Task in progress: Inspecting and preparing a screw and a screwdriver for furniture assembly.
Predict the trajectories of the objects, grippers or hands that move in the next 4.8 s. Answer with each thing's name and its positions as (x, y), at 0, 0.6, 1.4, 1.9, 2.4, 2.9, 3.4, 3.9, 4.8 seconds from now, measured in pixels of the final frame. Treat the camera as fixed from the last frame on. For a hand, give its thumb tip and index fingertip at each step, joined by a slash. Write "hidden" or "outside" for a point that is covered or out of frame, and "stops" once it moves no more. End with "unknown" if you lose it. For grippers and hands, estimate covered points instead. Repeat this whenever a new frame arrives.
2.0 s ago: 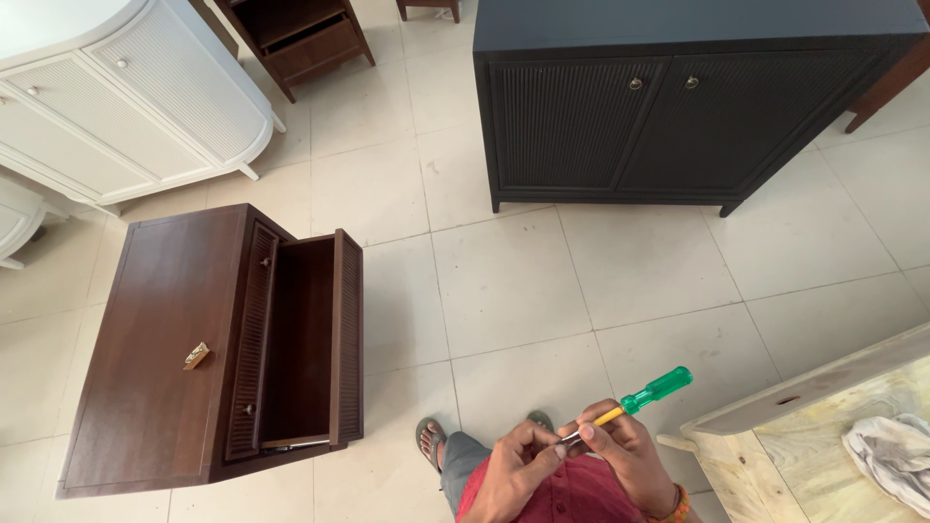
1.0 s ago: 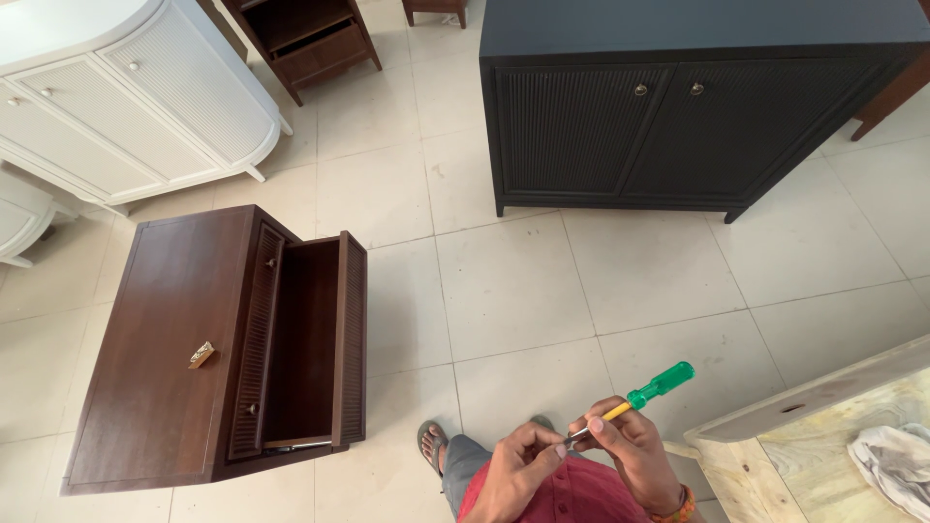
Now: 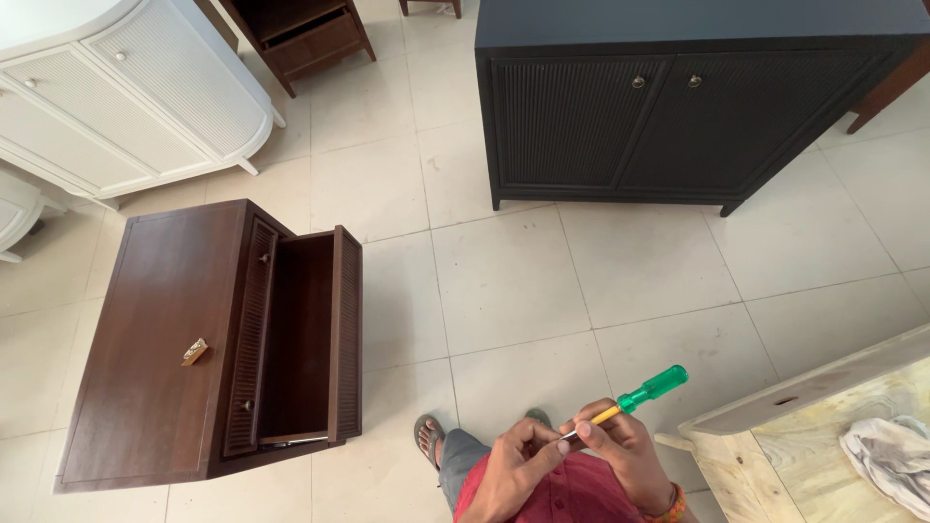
green-handled screwdriver with yellow shaft: (625, 402) (626, 406) (611, 399) (609, 404) (619, 409) (625, 410) (622, 426) (618, 434) (612, 442)
left hand: (562, 446)/(558, 447) (539, 440)/(550, 429) (539, 448)/(551, 437) (542, 442)/(545, 434) (543, 444)/(541, 435) (538, 443)/(543, 439) (539, 445)/(544, 449) (531, 434)/(539, 435) (522, 429)/(532, 434)
right hand: (585, 425)/(579, 423) (584, 421)/(579, 418) (574, 416)/(570, 408) (574, 421)/(571, 413) (584, 424)/(580, 416) (590, 424)/(584, 417) (588, 435)/(571, 432) (588, 436)/(569, 431) (603, 437)/(584, 434)

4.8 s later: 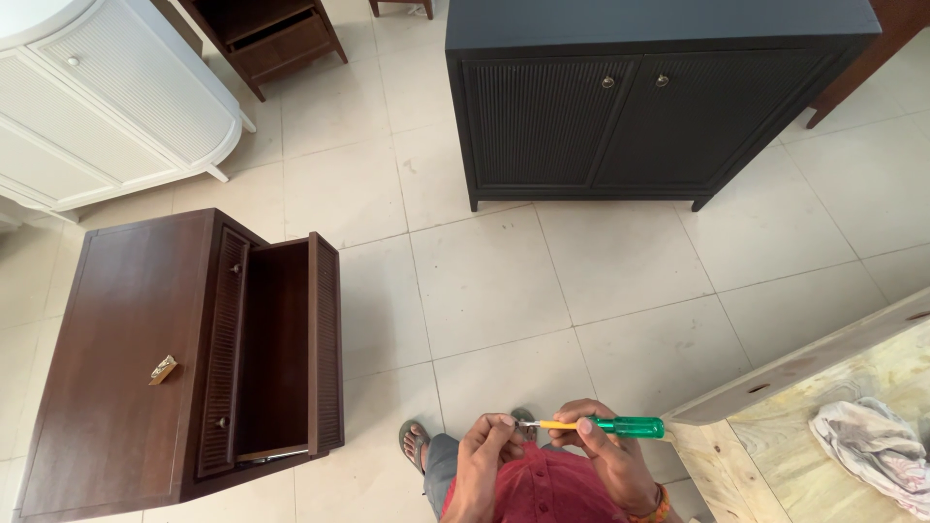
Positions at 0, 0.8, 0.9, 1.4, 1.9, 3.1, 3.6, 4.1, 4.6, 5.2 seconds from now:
left hand: (504, 419)/(514, 423) (527, 430)/(529, 436) stops
right hand: (584, 420)/(565, 420) (591, 418)/(568, 421) (590, 417)/(567, 421) (598, 411)/(571, 421) (597, 408)/(570, 420) (604, 412)/(580, 421) (603, 413)/(581, 421) stops

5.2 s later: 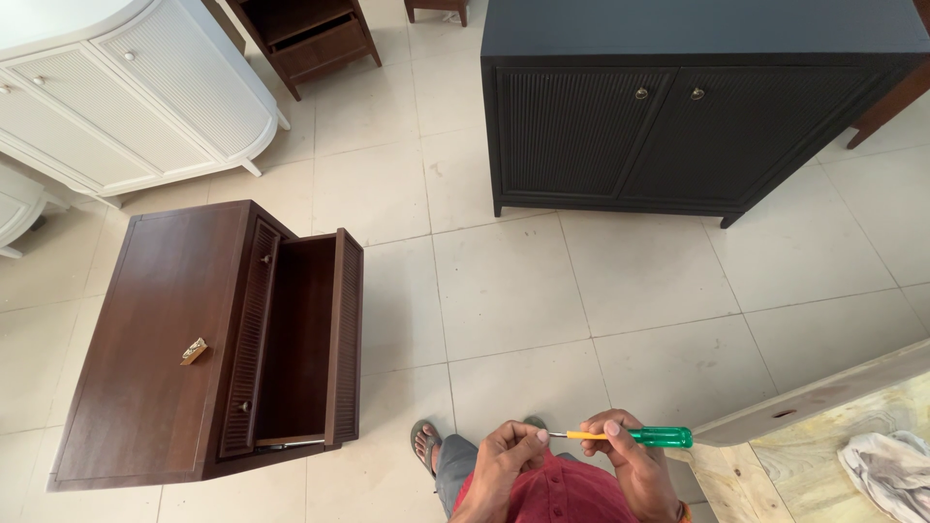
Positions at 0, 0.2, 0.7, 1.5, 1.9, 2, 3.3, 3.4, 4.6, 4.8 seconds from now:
right hand: (614, 423)/(594, 431) (612, 424)/(595, 427) (614, 426)/(594, 435) (612, 424)/(589, 432) (623, 419)/(597, 414) (625, 418)/(599, 417) (625, 418)/(601, 419) (626, 418)/(601, 419) (633, 414)/(608, 416) (632, 413)/(607, 416)

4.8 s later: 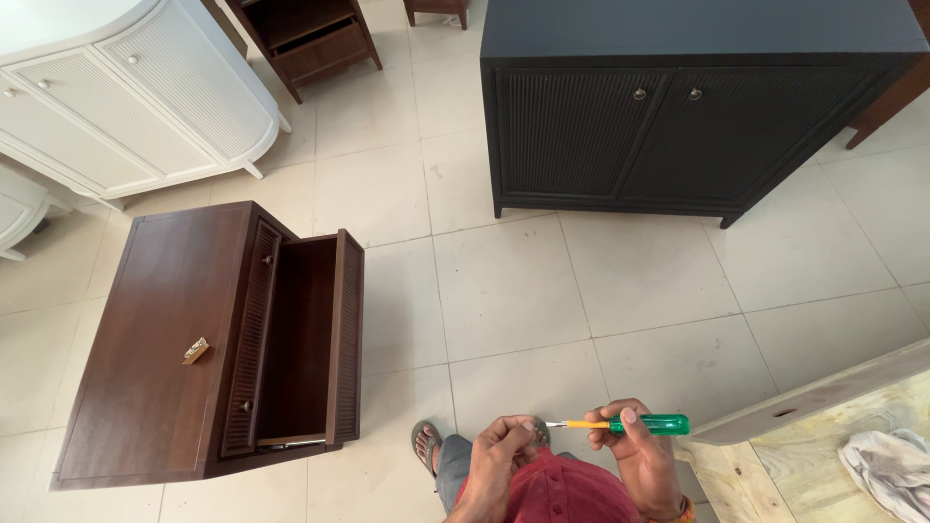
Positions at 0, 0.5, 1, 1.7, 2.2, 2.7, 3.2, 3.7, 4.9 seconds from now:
right hand: (632, 411)/(607, 414) (629, 412)/(606, 414) (622, 418)/(602, 416) (621, 412)/(602, 415) (605, 422)/(591, 418) (611, 420)/(595, 418) stops

